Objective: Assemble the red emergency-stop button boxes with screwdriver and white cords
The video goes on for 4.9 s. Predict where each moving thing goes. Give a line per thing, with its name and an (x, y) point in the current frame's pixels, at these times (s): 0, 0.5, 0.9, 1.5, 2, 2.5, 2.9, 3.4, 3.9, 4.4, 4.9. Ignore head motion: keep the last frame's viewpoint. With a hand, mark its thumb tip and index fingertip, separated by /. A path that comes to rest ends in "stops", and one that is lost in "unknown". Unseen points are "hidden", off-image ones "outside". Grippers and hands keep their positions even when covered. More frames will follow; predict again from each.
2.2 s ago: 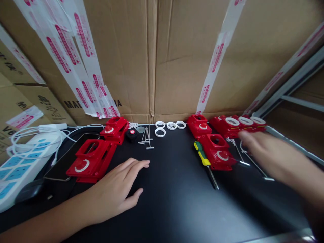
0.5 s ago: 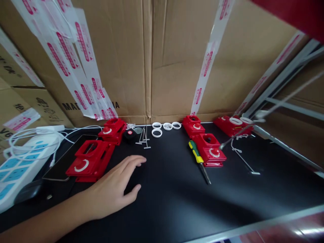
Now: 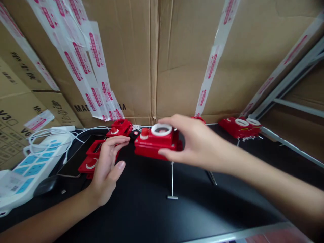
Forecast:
red emergency button box with white ring: (158, 140) (146, 168) (140, 162) (133, 159) stops
small T-shaped metal hammer: (173, 181) (168, 175) (168, 175) (169, 168) (165, 183) (159, 184) (161, 190) (163, 200) (155, 196) (162, 197) (156, 197)
white cord: hidden (166, 164) (166, 164) (157, 169) (156, 178) (152, 182) (152, 183) (152, 184) (148, 182) (151, 182) (148, 184)
left hand: (124, 156)/(126, 142) (141, 176)/(152, 155) (139, 178)/(155, 164) (145, 178)/(152, 176) (146, 186)/(154, 171) (149, 184)/(153, 184) (152, 187)/(151, 188) (148, 189)/(152, 189) (147, 189)/(150, 186) (147, 186)/(152, 186) (144, 186)/(149, 187)
right hand: (158, 152)/(154, 126) (165, 178)/(173, 172) (181, 181)/(182, 184) (174, 170)/(172, 172) (171, 190)/(170, 191) (166, 188)/(165, 192) (156, 195)/(157, 191) (157, 193)/(158, 192) (159, 185)/(155, 184) (155, 187)/(157, 192) (150, 189)/(154, 194)

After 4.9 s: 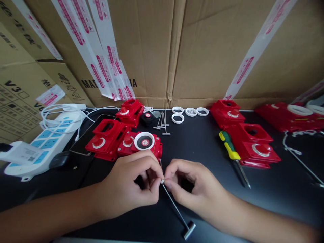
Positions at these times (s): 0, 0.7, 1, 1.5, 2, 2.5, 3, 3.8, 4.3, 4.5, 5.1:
small T-shaped metal hammer: (178, 211) (177, 211) (180, 217) (178, 210) (177, 211) (182, 220) (184, 221) (184, 222) (183, 220) (184, 222) (181, 217)
white cord: (163, 181) (160, 181) (158, 184) (162, 179) (162, 185) (163, 190) (162, 190) (162, 189) (163, 189) (161, 187) (161, 183)
left hand: (155, 177)/(161, 180) (153, 183)/(157, 182) (148, 184)/(155, 184) (157, 180)/(160, 179) (154, 184)/(157, 184) (159, 189)/(156, 189) (157, 188)/(160, 188) (153, 191)/(156, 189) (156, 189)/(157, 189) (154, 189)/(155, 188) (160, 190)/(157, 186)

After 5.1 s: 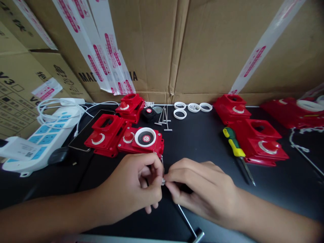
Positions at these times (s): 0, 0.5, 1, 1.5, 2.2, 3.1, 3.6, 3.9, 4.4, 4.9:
red emergency button box with white ring: (141, 141) (141, 141) (141, 141) (141, 141) (141, 141) (141, 141) (141, 141) (143, 146) (151, 156) (153, 157)
small T-shaped metal hammer: (184, 215) (185, 217) (186, 214) (186, 207) (181, 178) (191, 125) (169, 111) (163, 123) stops
white cord: (163, 181) (166, 180) (170, 179) (168, 170) (164, 170) (169, 198) (173, 194) (169, 188) stops
left hand: (162, 187)/(159, 183) (166, 191)/(163, 189) (160, 189)/(159, 181) (163, 171)/(162, 178) (155, 179)/(167, 162) (160, 189)/(160, 201) (161, 190)/(170, 191) (144, 164)/(162, 155) (146, 162)/(159, 143) (148, 164)/(162, 145)
right hand: (169, 183)/(169, 186) (170, 181)/(169, 186) (177, 178)/(176, 184) (181, 175)/(183, 177) (186, 181)/(183, 180) (186, 111)/(187, 111) (173, 100)/(176, 100) unknown

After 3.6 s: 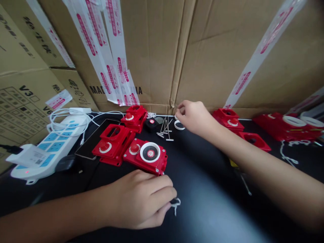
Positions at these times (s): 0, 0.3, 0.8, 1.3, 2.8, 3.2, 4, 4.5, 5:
red emergency button box with white ring: (146, 156) (148, 155) (154, 165) (155, 166) (156, 167) (156, 167) (156, 166) (155, 163) (153, 157)
small T-shaped metal hammer: (171, 123) (166, 134) (166, 134) (167, 134) (161, 127) stops
white cord: (175, 204) (171, 196) stops
green and yellow screwdriver: (235, 165) (235, 165) (235, 165) (235, 165) (235, 165) (235, 165) (235, 165) (219, 158) (205, 151)
left hand: (165, 199)/(173, 200) (149, 173)/(165, 165) (150, 171)/(162, 153) (152, 173)/(166, 155) (153, 174)/(165, 155) (153, 174)/(165, 157) (153, 173)/(164, 155) (153, 170)/(164, 151) (154, 169)/(168, 155)

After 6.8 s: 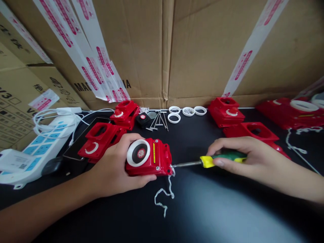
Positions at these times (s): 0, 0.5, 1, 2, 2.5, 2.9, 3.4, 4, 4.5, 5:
white cord: (165, 193) (165, 193) (165, 193) (165, 193) (165, 193) (165, 193) (165, 193) (165, 193) (165, 193) (164, 181)
green and yellow screwdriver: (209, 161) (207, 165) (205, 154) (201, 154) (202, 154) (203, 153) (204, 154) (205, 153) (204, 151) (209, 150)
left hand: (149, 172)/(142, 141) (149, 171)/(143, 141) (150, 171)/(143, 140) (151, 172)/(143, 140) (151, 172)/(144, 140) (150, 171)/(142, 140) (150, 170)/(142, 140) (149, 169)/(141, 140) (150, 168)/(141, 139) (148, 164)/(146, 138)
right hand: (209, 163)/(208, 161) (209, 154)/(215, 164) (214, 160)/(221, 149) (226, 135)/(210, 136) (230, 148)/(214, 131) (224, 140)/(212, 129) (221, 138)/(210, 134) (219, 135)/(208, 135) (221, 146)/(214, 135) (225, 143)/(220, 134)

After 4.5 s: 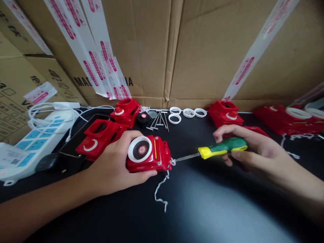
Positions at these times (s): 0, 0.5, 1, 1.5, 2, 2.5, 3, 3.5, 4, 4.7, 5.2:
red emergency button box with white ring: (146, 154) (144, 152) (141, 150) stops
white cord: (161, 184) (163, 181) (162, 195) (163, 192) (158, 188) (158, 190) (158, 195) (156, 193) (156, 194) (156, 197) (161, 193)
green and yellow screwdriver: (208, 153) (213, 152) (199, 165) (196, 168) (198, 165) (196, 166) (193, 167) (195, 158) (204, 155) stops
left hand: (150, 167)/(142, 139) (148, 163)/(147, 137) (152, 181)/(171, 180) (150, 185)/(159, 187) (150, 178)/(147, 190) (149, 183)/(150, 189) (154, 177)/(155, 182) (151, 176)/(154, 177) (151, 180)/(154, 183) (151, 187)/(158, 192) (150, 187)/(156, 193)
right hand: (222, 148)/(215, 137) (226, 145)/(221, 137) (213, 156)/(208, 153) (211, 160)/(205, 156) (213, 159)/(207, 155) (210, 158)/(204, 156) (208, 160)/(202, 158) (204, 154)/(204, 151) (174, 186)/(171, 178) (159, 197)/(159, 181) (162, 185)/(168, 175)

